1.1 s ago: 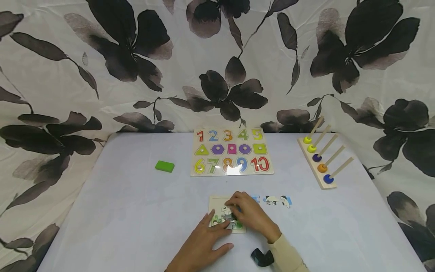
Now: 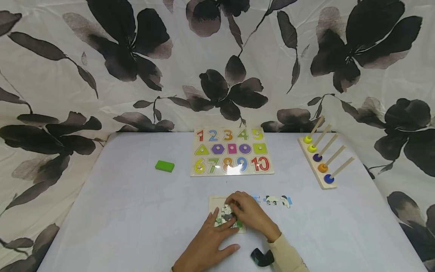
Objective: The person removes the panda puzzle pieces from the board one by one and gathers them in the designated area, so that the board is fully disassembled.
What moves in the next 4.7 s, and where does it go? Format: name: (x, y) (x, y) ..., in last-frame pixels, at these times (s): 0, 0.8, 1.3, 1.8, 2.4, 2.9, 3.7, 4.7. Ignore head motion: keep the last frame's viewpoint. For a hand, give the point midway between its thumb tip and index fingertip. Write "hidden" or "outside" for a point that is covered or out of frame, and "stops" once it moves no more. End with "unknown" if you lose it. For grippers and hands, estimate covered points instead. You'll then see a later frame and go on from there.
white panda torso puzzle piece: (227, 212) (227, 211) (227, 211) (227, 211) (227, 211) (227, 210) (241, 205) (274, 216)
right hand: (221, 203) (221, 203) (221, 204) (221, 203) (220, 204) (219, 202) (235, 197) (266, 206)

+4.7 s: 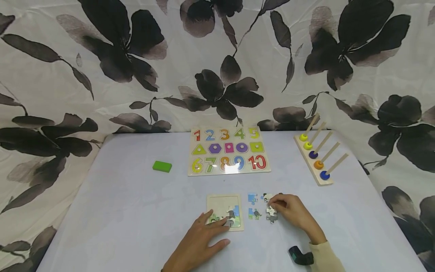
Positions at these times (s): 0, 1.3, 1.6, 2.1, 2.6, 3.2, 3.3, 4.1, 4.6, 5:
blue puzzle piece with panda arm: (234, 212) (234, 213) (234, 213) (234, 213) (233, 212) (230, 213) (230, 213) (263, 205) (285, 212) (288, 213)
right hand: (263, 204) (231, 206) (232, 207) (232, 207) (229, 209) (225, 210) (225, 209) (259, 201) (280, 210) (282, 212)

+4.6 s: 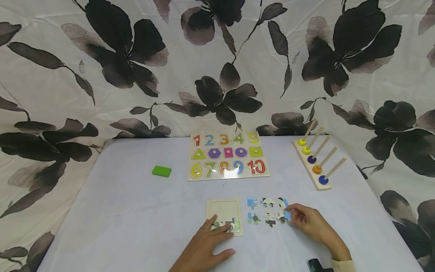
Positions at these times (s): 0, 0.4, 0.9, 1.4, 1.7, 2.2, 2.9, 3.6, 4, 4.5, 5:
green corner puzzle piece with panda foot: (216, 225) (216, 225) (216, 225) (216, 225) (216, 225) (213, 225) (213, 225) (212, 224) (220, 216) (258, 225) (257, 235)
left hand: (229, 241) (227, 242) (225, 243) (223, 243) (223, 242) (222, 241) stops
right hand: (280, 214) (281, 216) (282, 216) (251, 206) (218, 214) (209, 217) (209, 217) (207, 218) (216, 209) (253, 222) (251, 231)

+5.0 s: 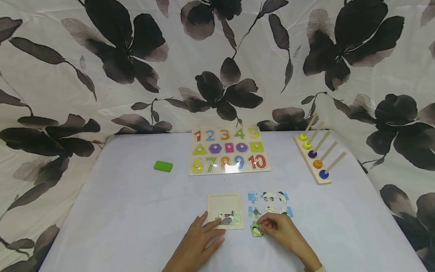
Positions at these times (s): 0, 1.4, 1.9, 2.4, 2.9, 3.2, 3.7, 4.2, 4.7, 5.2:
black panda legs puzzle piece: (226, 221) (226, 221) (226, 221) (227, 220) (226, 222) (224, 222) (232, 217) (271, 216) (274, 225) (273, 229)
left hand: (219, 235) (225, 238) (231, 241) stops
right hand: (252, 225) (231, 215) (226, 213) (226, 214) (225, 215) (223, 219) (231, 209) (268, 211) (271, 219) (270, 221)

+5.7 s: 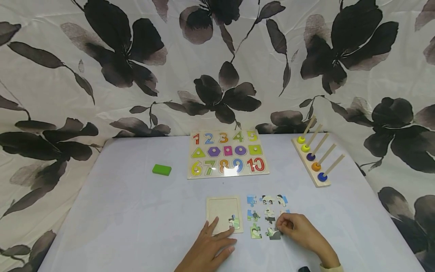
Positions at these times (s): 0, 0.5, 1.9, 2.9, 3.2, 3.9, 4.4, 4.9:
green corner puzzle piece with grass: (234, 222) (234, 222) (233, 222) (232, 222) (232, 222) (231, 222) (232, 222) (246, 219)
right hand: (270, 226) (269, 225) (228, 220) (226, 220) (226, 220) (225, 220) (226, 220) (239, 217)

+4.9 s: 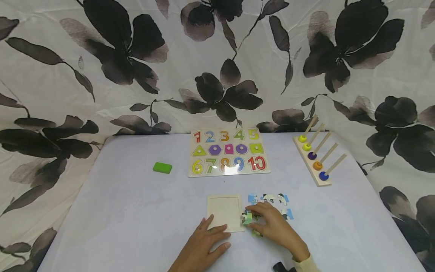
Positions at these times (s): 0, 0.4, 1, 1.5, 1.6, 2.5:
green corner puzzle piece with grass: (247, 218) (256, 217) (273, 218) (285, 220) (286, 221) (293, 228)
right hand: (240, 216) (249, 216) (265, 217) (277, 218) (279, 219) (285, 225)

